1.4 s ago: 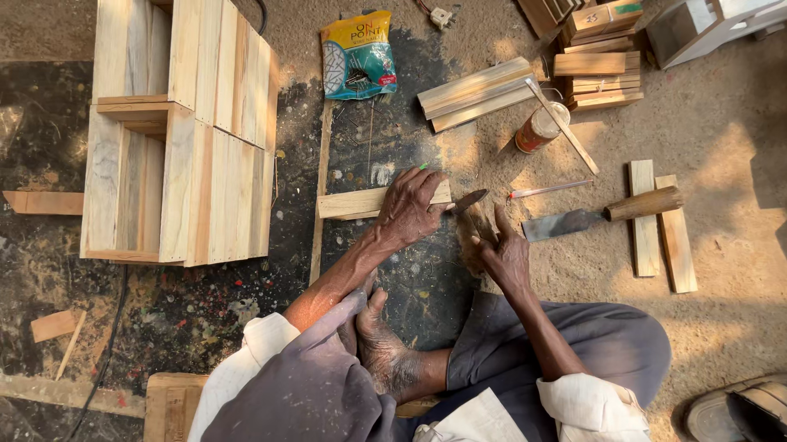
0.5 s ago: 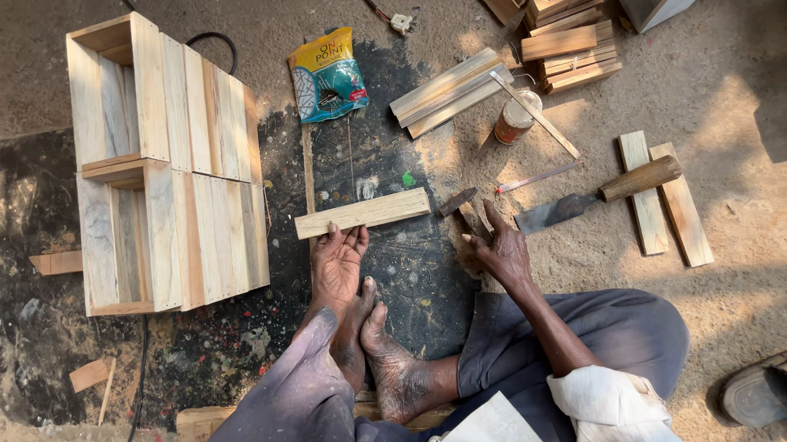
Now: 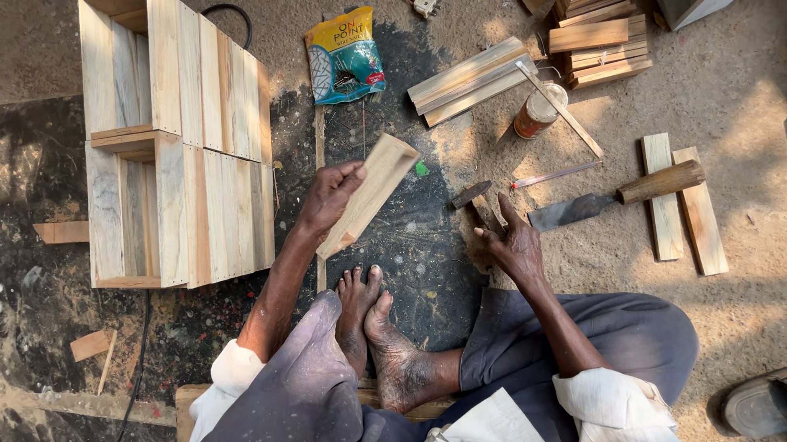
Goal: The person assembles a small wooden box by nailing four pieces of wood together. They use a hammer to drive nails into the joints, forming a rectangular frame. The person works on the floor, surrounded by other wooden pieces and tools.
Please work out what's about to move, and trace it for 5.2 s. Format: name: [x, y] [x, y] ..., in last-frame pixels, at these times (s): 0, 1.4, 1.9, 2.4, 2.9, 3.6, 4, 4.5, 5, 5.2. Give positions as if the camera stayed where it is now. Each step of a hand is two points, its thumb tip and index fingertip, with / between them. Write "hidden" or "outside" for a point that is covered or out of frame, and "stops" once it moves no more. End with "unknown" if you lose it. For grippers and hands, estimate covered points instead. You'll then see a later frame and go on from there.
small rectangular wooden frame: [368, 196] [385, 201] [383, 201] [389, 196] [396, 193] [394, 193] [388, 207] [399, 215] stops
hammer with wooden handle: [486, 217] [480, 194] [485, 198] [487, 201] [525, 183] [496, 183] [520, 213] [516, 211] [475, 189] [469, 185]
left hand: [362, 172]/[370, 172] [403, 198]/[398, 183] [402, 200]/[396, 181] [407, 193]/[402, 179] [415, 185]/[407, 171] [411, 186]/[406, 174] [413, 195]/[413, 166] [437, 196]/[419, 167] [439, 219]/[418, 180] [434, 219]/[417, 179]
right hand: [478, 234]/[505, 194] [484, 217]/[495, 180] [478, 221]/[494, 188] [480, 223]/[496, 188] [513, 207]/[534, 176] [503, 204]/[507, 170] [526, 229]/[536, 193] [514, 231]/[528, 192] [481, 202]/[473, 177] [484, 201]/[476, 176]

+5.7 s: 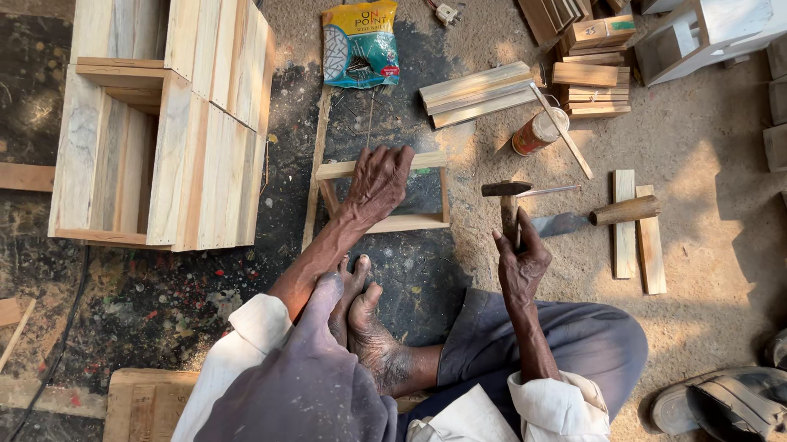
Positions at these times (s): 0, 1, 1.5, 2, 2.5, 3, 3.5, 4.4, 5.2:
small rectangular wooden frame: [382, 192] [392, 189] [386, 206] [385, 207] [385, 205] [384, 204] [378, 202] [387, 195] [386, 194]
hammer with wooden handle: [510, 217] [520, 208] [505, 224] [467, 191] [458, 186] [462, 237] [484, 222] [483, 220] [488, 225]
left hand: [398, 165]/[404, 157] [402, 187]/[406, 169] [405, 182]/[404, 166] [418, 217]/[397, 172] [410, 213]/[397, 171] [405, 210]/[396, 169] [388, 200]/[382, 162] [384, 214]/[384, 189] [338, 108]/[333, 107]
right hand: [497, 231]/[521, 208] [504, 235]/[537, 208] [494, 242]/[516, 214] [465, 201]/[465, 179] [464, 209]/[458, 178] [471, 254]/[465, 229] [473, 234]/[495, 201] [470, 236]/[492, 204] [475, 243]/[495, 209]

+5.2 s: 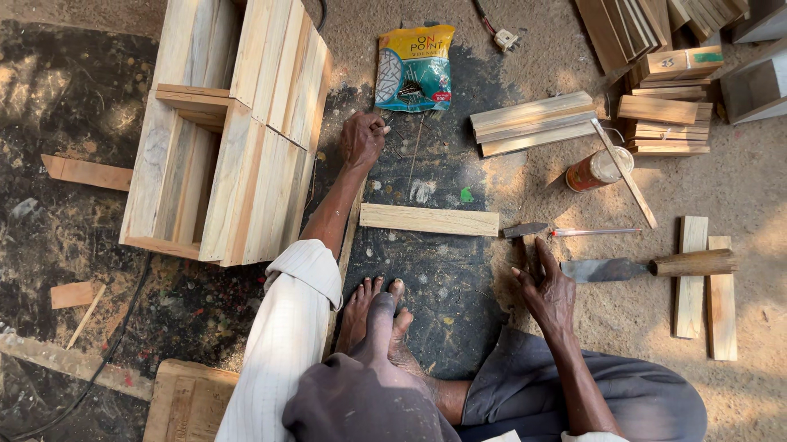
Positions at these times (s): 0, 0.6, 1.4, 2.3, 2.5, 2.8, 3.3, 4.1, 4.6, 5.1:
small rectangular wooden frame: [429, 221] [429, 221] [424, 213] [414, 214] [410, 214] [408, 212] [405, 213] [398, 211] [384, 209] [379, 208]
hammer with wooden handle: [531, 254] [525, 250] [531, 250] [505, 271] [496, 270] [498, 272] [485, 271] [497, 269] [499, 275] [499, 275]
left hand: [388, 124]/[383, 123] [381, 134]/[396, 135] [492, 202]/[495, 195] [479, 200]/[481, 196] [478, 199]/[479, 197] [474, 199]/[475, 196] [471, 200]/[472, 196] [459, 199]/[463, 193] [444, 198]/[445, 194] [438, 199]/[439, 194]
right hand: [516, 272]/[541, 238] [504, 263]/[531, 231] [516, 268]/[549, 229] [481, 278]/[501, 251] [477, 280]/[499, 255] [474, 279]/[500, 256] [466, 278]/[488, 255] [475, 275]/[497, 251] [432, 230]/[446, 196] [439, 226]/[440, 201]

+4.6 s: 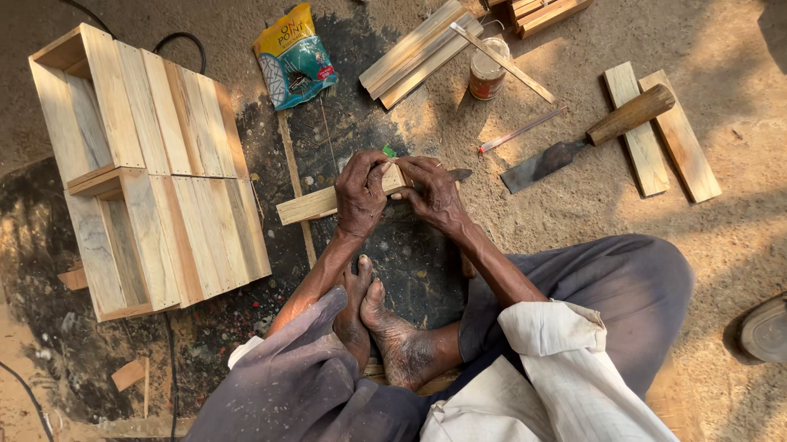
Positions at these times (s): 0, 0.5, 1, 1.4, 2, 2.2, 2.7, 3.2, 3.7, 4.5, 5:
small rectangular wooden frame: [342, 196] [338, 198] [337, 198] [339, 199] [349, 194] [354, 192] [362, 186] [358, 187] stops
hammer with wooden handle: [460, 211] [460, 211] [460, 211] [460, 211] [460, 211] [465, 207] [481, 187] [483, 175] stops
left hand: [386, 163]/[385, 158] [382, 165]/[381, 161] [380, 166]/[380, 160] [382, 165]/[381, 157] [400, 160]/[398, 154] [416, 156]/[416, 152] [438, 145]/[436, 138] [432, 143]/[429, 134] [360, 104]/[363, 107] [339, 113]/[339, 108] [328, 124]/[332, 106]
right hand: [396, 196]/[393, 159] [400, 190]/[389, 166] [396, 191]/[388, 165] [391, 203]/[390, 172] [445, 187]/[456, 150] [461, 212]/[469, 160] [496, 205]/[531, 144] [504, 202]/[537, 147] [502, 198]/[507, 147] [496, 204]/[506, 160] [492, 208]/[502, 163]

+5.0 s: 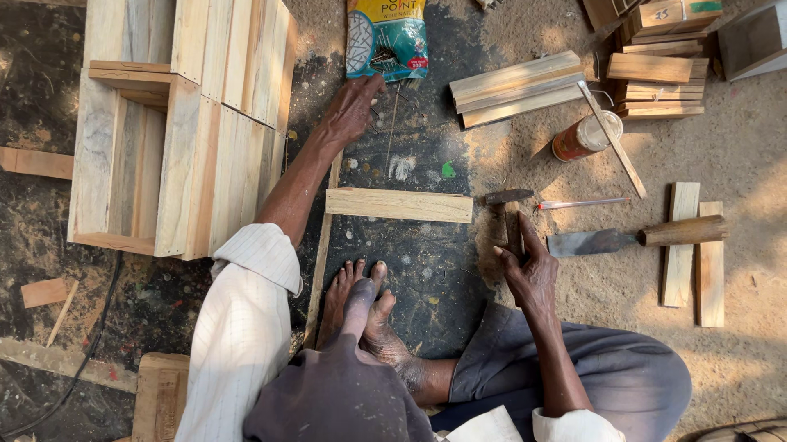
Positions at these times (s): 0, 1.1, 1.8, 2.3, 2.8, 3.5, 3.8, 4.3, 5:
small rectangular wooden frame: [400, 205] [403, 195] [406, 191] stops
hammer with wooden handle: [514, 227] [528, 222] [540, 232] [523, 229] [514, 227] [521, 230] [514, 232] [500, 222] [510, 223]
left hand: [368, 105]/[380, 89] [481, 185]/[488, 176] [478, 189]/[485, 179] [480, 187]/[480, 177] [480, 187]/[479, 168] [481, 187]/[478, 175] [483, 186]/[482, 167] stops
right hand: [498, 252]/[523, 213] [514, 244]/[557, 204] [536, 246]/[580, 206] [533, 245]/[555, 212] [539, 238]/[540, 210] [545, 248]/[547, 215] [542, 254]/[540, 219] [522, 242]/[529, 212] [526, 238]/[532, 212]

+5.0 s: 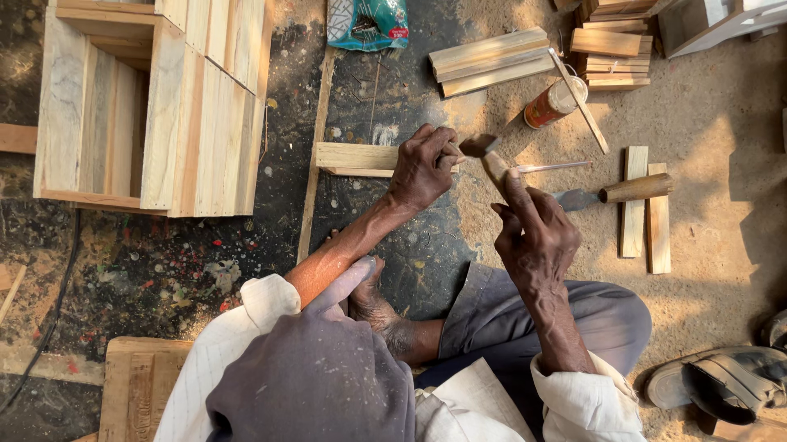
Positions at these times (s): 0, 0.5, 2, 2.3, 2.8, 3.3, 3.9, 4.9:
small rectangular wooden frame: [387, 160] [386, 159] [390, 159] [390, 159] [387, 159] [387, 159] [386, 160] [370, 162]
hammer with wooden handle: [498, 172] [486, 176] [505, 172] [503, 174] [490, 173] [482, 174] [481, 172] [475, 200]
left hand: [456, 155]/[455, 141] [450, 153]/[453, 145] [446, 169]/[449, 145] [449, 168]/[450, 148] [445, 172]/[448, 147] [446, 173]/[447, 146] [443, 175]/[446, 147] [391, 191]/[388, 185]
right hand: [502, 202]/[509, 175] [496, 205]/[498, 172] [503, 198]/[512, 175] [502, 198]/[507, 174] [500, 204]/[503, 174] [497, 208]/[496, 177] [494, 206]/[491, 175] [471, 218]/[487, 193]

